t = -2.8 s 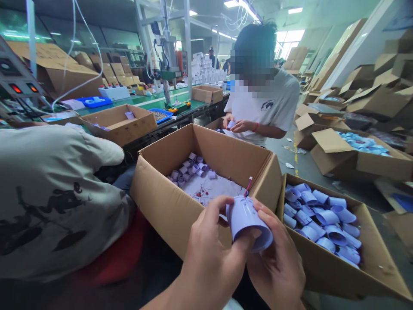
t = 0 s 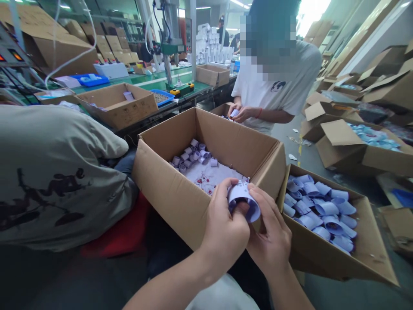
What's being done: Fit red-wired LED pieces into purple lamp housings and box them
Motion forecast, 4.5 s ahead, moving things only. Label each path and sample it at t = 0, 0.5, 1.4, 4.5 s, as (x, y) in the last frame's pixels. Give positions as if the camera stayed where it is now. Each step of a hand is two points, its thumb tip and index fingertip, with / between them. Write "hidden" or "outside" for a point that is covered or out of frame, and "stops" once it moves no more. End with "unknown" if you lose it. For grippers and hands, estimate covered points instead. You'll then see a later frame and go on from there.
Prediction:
purple lamp housing: (243, 201) (241, 201) (243, 202) (226, 184)
left hand: (240, 206)/(239, 184) (243, 204)/(242, 184) (238, 208)/(247, 189) (229, 174)/(229, 183)
right hand: (244, 210)/(250, 192) (241, 207)/(247, 191) (239, 211)/(245, 197) (224, 186)/(222, 173)

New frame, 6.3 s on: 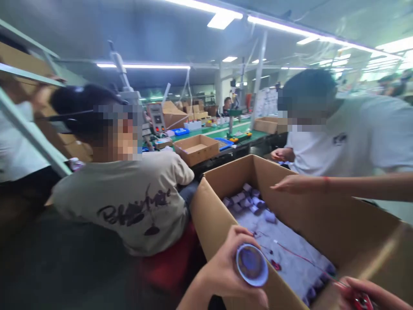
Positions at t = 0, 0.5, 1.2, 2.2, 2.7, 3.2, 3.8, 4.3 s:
purple lamp housing: (251, 264) (266, 264) (275, 279) (286, 292) (292, 302) (290, 293) (280, 273) (308, 283)
red-wired LED piece: hidden hidden outside (288, 295) hidden hidden (280, 271) (307, 291)
left hand: outside/(263, 254) (265, 286)/(267, 247) (269, 305)/(288, 271) outside/(303, 283) outside/(300, 289) outside/(290, 282) (290, 308)/(272, 252) (315, 295)/(290, 250)

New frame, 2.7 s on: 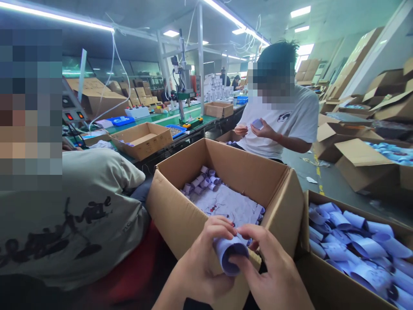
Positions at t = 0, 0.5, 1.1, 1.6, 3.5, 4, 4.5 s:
purple lamp housing: (232, 253) (230, 248) (223, 236) (241, 233) hidden hidden hidden
red-wired LED piece: hidden hidden (223, 234) (240, 239) hidden hidden hidden
left hand: (225, 275)/(234, 242) (227, 266)/(227, 240) (230, 258)/(216, 222) (244, 240)/(229, 214) unknown
right hand: (242, 248)/(236, 236) (232, 247)/(224, 221) (226, 249)/(222, 215) (236, 243)/(238, 220) (290, 211)/(291, 202) unknown

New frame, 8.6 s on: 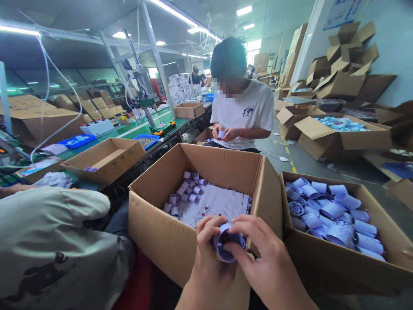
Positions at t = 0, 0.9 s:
purple lamp housing: (228, 243) (217, 235)
red-wired LED piece: (230, 244) (217, 232)
left hand: (230, 246)/(220, 233) (226, 253)/(207, 221)
right hand: (235, 236)/(227, 234) (216, 263)/(214, 218)

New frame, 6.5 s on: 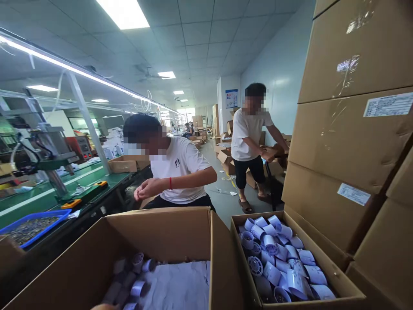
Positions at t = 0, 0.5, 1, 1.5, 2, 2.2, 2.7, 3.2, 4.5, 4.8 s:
right hand: (145, 188)/(137, 195) outside/(142, 309) outside/(144, 308) outside outside outside outside outside unknown

